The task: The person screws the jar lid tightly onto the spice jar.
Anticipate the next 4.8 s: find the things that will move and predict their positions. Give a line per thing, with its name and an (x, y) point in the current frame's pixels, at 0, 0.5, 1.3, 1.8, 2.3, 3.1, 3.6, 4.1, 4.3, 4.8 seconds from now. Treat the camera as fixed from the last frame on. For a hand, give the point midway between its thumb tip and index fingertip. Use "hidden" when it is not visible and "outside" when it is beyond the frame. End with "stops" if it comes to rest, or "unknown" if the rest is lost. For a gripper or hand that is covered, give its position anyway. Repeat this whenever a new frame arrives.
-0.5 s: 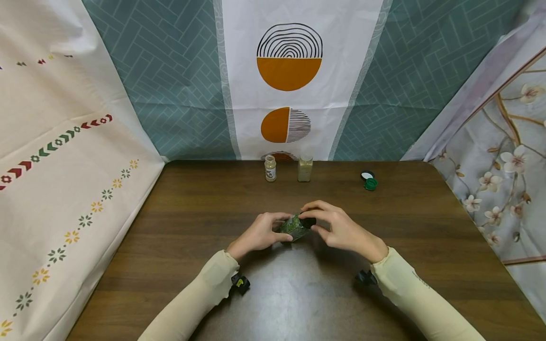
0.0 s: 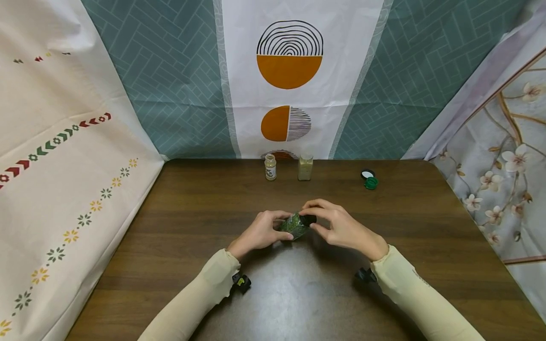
glass jar of green herbs: (293, 226) (293, 227) (295, 227) (290, 225) (288, 221) (284, 217) (282, 215) (276, 211) (275, 209) (273, 207)
black jar lid: (308, 220) (308, 219) (306, 219) (299, 216) (292, 210) (284, 204) (281, 203) (276, 199) (275, 197) (272, 195)
left hand: (292, 227) (291, 228) (291, 228) (287, 226) (283, 222) (277, 216) (276, 215) (271, 211) (269, 210) (266, 208)
right hand: (303, 222) (301, 221) (300, 222) (295, 220) (291, 215) (282, 211) (281, 208) (277, 205) (276, 203) (273, 201)

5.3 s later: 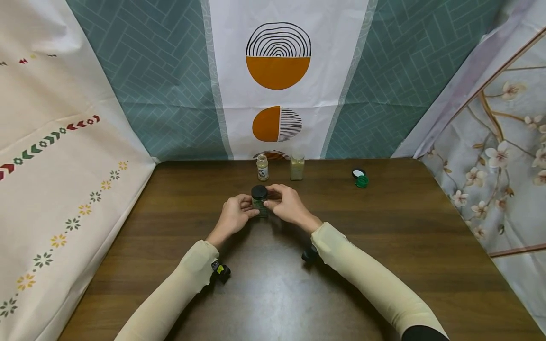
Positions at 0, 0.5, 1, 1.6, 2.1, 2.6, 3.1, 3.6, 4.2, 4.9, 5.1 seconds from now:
glass jar of green herbs: (260, 204) (256, 200) (254, 196) (252, 194) (248, 190) (245, 188) (244, 186) (242, 184) (236, 181) (232, 179) (232, 179)
black jar lid: (259, 191) (254, 188) (254, 185) (251, 183) (247, 180) (244, 177) (242, 175) (240, 173) (234, 170) (230, 167) (230, 168)
left hand: (254, 205) (251, 202) (249, 199) (247, 197) (243, 194) (240, 191) (238, 188) (236, 186) (229, 182) (222, 179) (219, 177)
right hand: (261, 197) (256, 192) (255, 190) (252, 187) (249, 185) (246, 182) (245, 179) (244, 177) (240, 181) (241, 183) (251, 178)

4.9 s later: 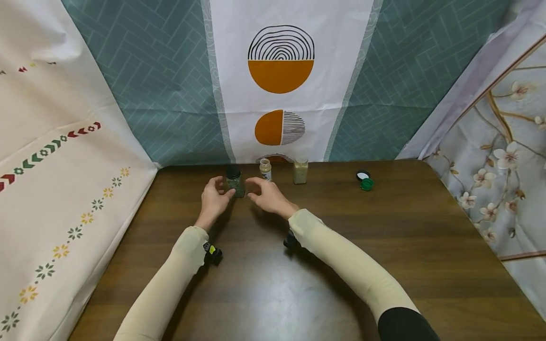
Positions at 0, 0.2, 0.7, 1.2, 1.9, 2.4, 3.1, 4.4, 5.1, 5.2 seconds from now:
small spice jar with white label: (265, 170) (265, 170) (265, 170) (265, 170) (265, 171) (265, 171) (270, 181) (276, 208) (278, 213) (278, 213)
left hand: (225, 184) (221, 182) (220, 186) (225, 201) (235, 214) (239, 213) (247, 209) (271, 207) (274, 215) (275, 215)
right hand: (244, 187) (254, 182) (266, 164) (262, 163) (263, 164) (262, 166) (266, 178) (273, 206) (275, 209) (276, 210)

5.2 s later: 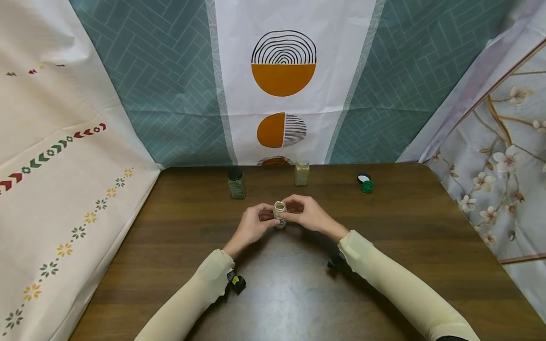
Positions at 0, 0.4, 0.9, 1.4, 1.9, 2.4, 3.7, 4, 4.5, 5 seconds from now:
small spice jar with white label: (280, 214) (283, 218) (286, 221) (288, 222) (289, 223) (289, 225) (293, 230) stops
left hand: (276, 217) (279, 221) (284, 225) (285, 226) (285, 226) (286, 228) (290, 233) stops
right hand: (277, 211) (281, 215) (285, 219) (288, 219) (292, 217) (313, 198) (336, 185) (344, 176) (358, 169) (360, 178)

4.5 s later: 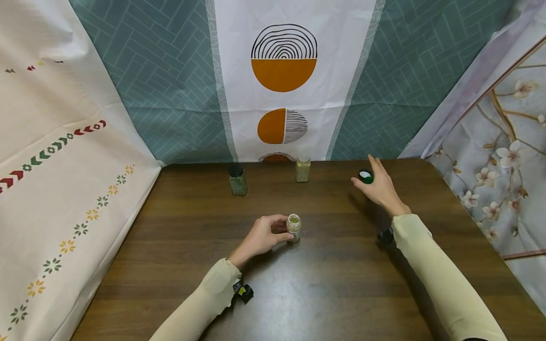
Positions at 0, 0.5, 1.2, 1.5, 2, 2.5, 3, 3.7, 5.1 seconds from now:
right hand: (359, 165) (361, 174) (366, 178) (366, 179) (367, 179) (367, 180) (366, 181) (365, 185) (364, 188)

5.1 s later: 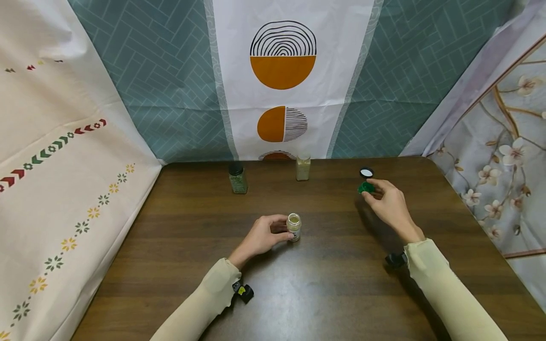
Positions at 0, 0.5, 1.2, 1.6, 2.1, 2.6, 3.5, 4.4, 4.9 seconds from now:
green jar lid: (366, 189) (367, 190) (363, 191) (355, 193) (348, 197) (339, 202) (324, 205) (311, 217) (308, 217)
right hand: (364, 186) (365, 187) (360, 190) (351, 192) (345, 196) (335, 202) (319, 205) (305, 218) (302, 218)

